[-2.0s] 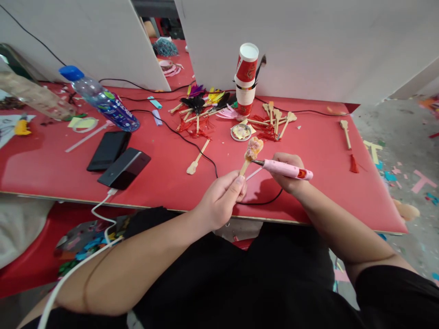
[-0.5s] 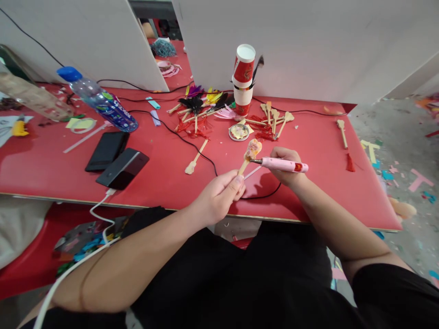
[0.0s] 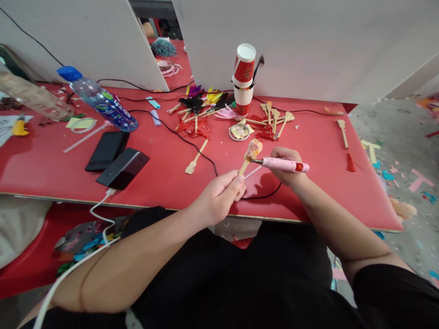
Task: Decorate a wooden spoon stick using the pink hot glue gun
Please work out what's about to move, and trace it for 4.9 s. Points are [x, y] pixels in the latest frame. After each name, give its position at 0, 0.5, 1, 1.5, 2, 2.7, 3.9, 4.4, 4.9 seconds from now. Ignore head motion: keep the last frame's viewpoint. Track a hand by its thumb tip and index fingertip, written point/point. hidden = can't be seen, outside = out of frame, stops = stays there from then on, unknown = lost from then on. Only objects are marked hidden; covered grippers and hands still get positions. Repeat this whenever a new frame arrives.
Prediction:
left hand: [245, 174]/[236, 193] [247, 174]/[236, 193] [248, 174]/[236, 194] [246, 175]/[235, 194] [246, 175]/[235, 194] [246, 175]/[236, 195] [245, 174]/[243, 180] [246, 168]/[243, 183] [244, 171]/[237, 187]
right hand: [256, 162]/[278, 165] [257, 162]/[277, 166] [256, 162]/[277, 166] [257, 162]/[277, 166] [256, 162]/[277, 166] [256, 162]/[276, 166] [260, 171]/[275, 171] [262, 170]/[275, 170] [256, 161]/[275, 167]

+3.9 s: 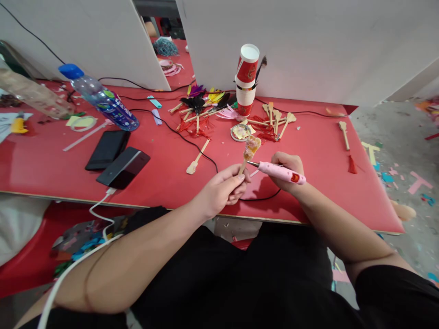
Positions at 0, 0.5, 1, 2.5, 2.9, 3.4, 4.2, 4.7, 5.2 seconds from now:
pink hot glue gun: [278, 172] [280, 170] [276, 170] [271, 167] [275, 166] [272, 165] [274, 165] stops
left hand: [248, 175]/[245, 181] [249, 169]/[245, 184] [246, 172]/[240, 188] [245, 174]/[240, 185] [251, 180]/[244, 186] [249, 180]/[241, 185] [252, 182]/[242, 187] [254, 183]/[242, 188] [255, 186]/[241, 188]
right hand: [262, 172]/[277, 172] [264, 171]/[278, 171] [259, 162]/[277, 168] [263, 168]/[270, 164] [259, 168]/[268, 164] stops

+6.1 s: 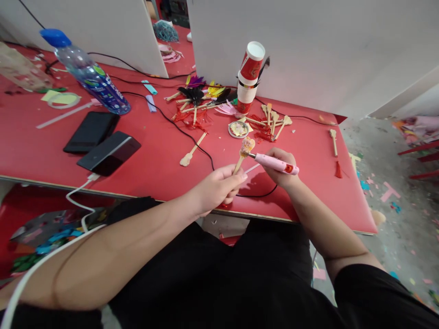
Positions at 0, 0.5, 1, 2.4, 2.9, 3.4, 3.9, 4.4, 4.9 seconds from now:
pink hot glue gun: [274, 163] [280, 160] [270, 164] [266, 164] stops
left hand: [249, 175]/[237, 182] [249, 175]/[235, 180] [248, 170]/[234, 180] [254, 187]/[237, 181] [253, 188]/[236, 182] stops
right hand: [258, 163]/[266, 165] [264, 158]/[272, 162] [258, 163]/[265, 165] [246, 175]/[249, 181] [244, 177]/[249, 183] stops

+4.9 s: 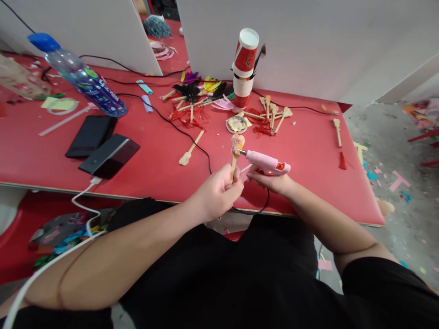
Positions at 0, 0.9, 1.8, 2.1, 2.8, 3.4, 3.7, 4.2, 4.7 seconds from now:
pink hot glue gun: [265, 161] [264, 161] [273, 159] [272, 156] [267, 159] stops
decorated wooden spoon stick: [235, 154] [236, 154] [238, 144] [239, 145] [235, 158] [234, 157] [233, 154] [230, 148] [233, 148]
left hand: [249, 184]/[236, 180] [248, 186]/[235, 182] [239, 157]/[234, 169] [236, 159]/[232, 171] [232, 172]/[221, 177] [231, 170]/[223, 178] [227, 164]/[226, 174] [223, 158]/[219, 170] [224, 161]/[221, 172]
right hand: [242, 173]/[249, 181] [242, 174]/[250, 180] [253, 163]/[254, 168] [256, 161]/[256, 165] [255, 162]/[256, 166] [259, 163]/[257, 161] [257, 158]/[260, 160] stops

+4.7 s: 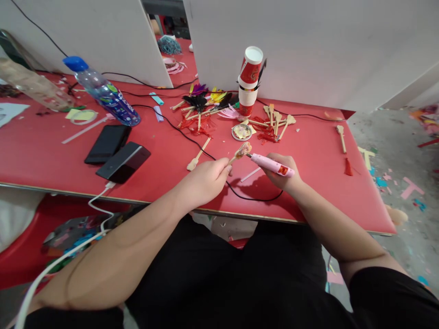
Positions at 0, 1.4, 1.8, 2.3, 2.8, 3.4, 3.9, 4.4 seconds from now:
pink hot glue gun: [270, 164] [273, 162] [273, 162] [274, 163] [272, 161] [270, 154] [265, 141] [260, 135]
decorated wooden spoon stick: [239, 154] [241, 148] [242, 149] [241, 149] [241, 147] [235, 142] [239, 136] [240, 131]
left hand: [230, 167]/[227, 178] [230, 156]/[233, 164] [230, 156]/[231, 164] [229, 156]/[231, 162] [228, 155]/[230, 160] [225, 148]/[226, 150] [232, 140]/[232, 140] [234, 135]/[235, 136]
right hand: [260, 165]/[263, 168] [257, 164]/[266, 170] [257, 165]/[263, 169] [257, 165]/[264, 170] [256, 163]/[261, 167] [260, 159]/[257, 153] [258, 148]/[257, 141] [257, 141]/[252, 133]

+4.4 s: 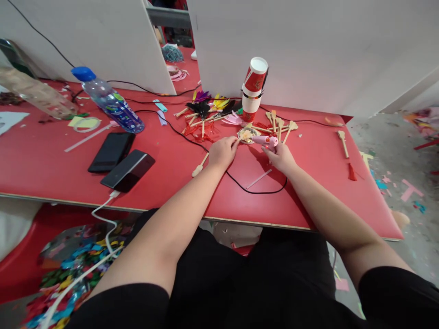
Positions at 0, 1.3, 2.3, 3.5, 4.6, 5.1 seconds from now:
pink hot glue gun: [264, 141] [261, 141] [261, 140] [262, 137] [275, 165] [270, 170]
decorated wooden spoon stick: [244, 137] [241, 135] [240, 134] [233, 128] [240, 159] [242, 158]
left hand: [238, 142]/[238, 142] [239, 140]/[237, 140] [237, 139]/[235, 139] [230, 134]/[230, 134] [242, 169]/[239, 178] [239, 168]/[238, 179]
right hand: [261, 147]/[255, 139] [260, 149]/[259, 141] [259, 147]/[259, 144] [259, 142]/[258, 138] [263, 173]/[260, 171] [254, 173]/[264, 178]

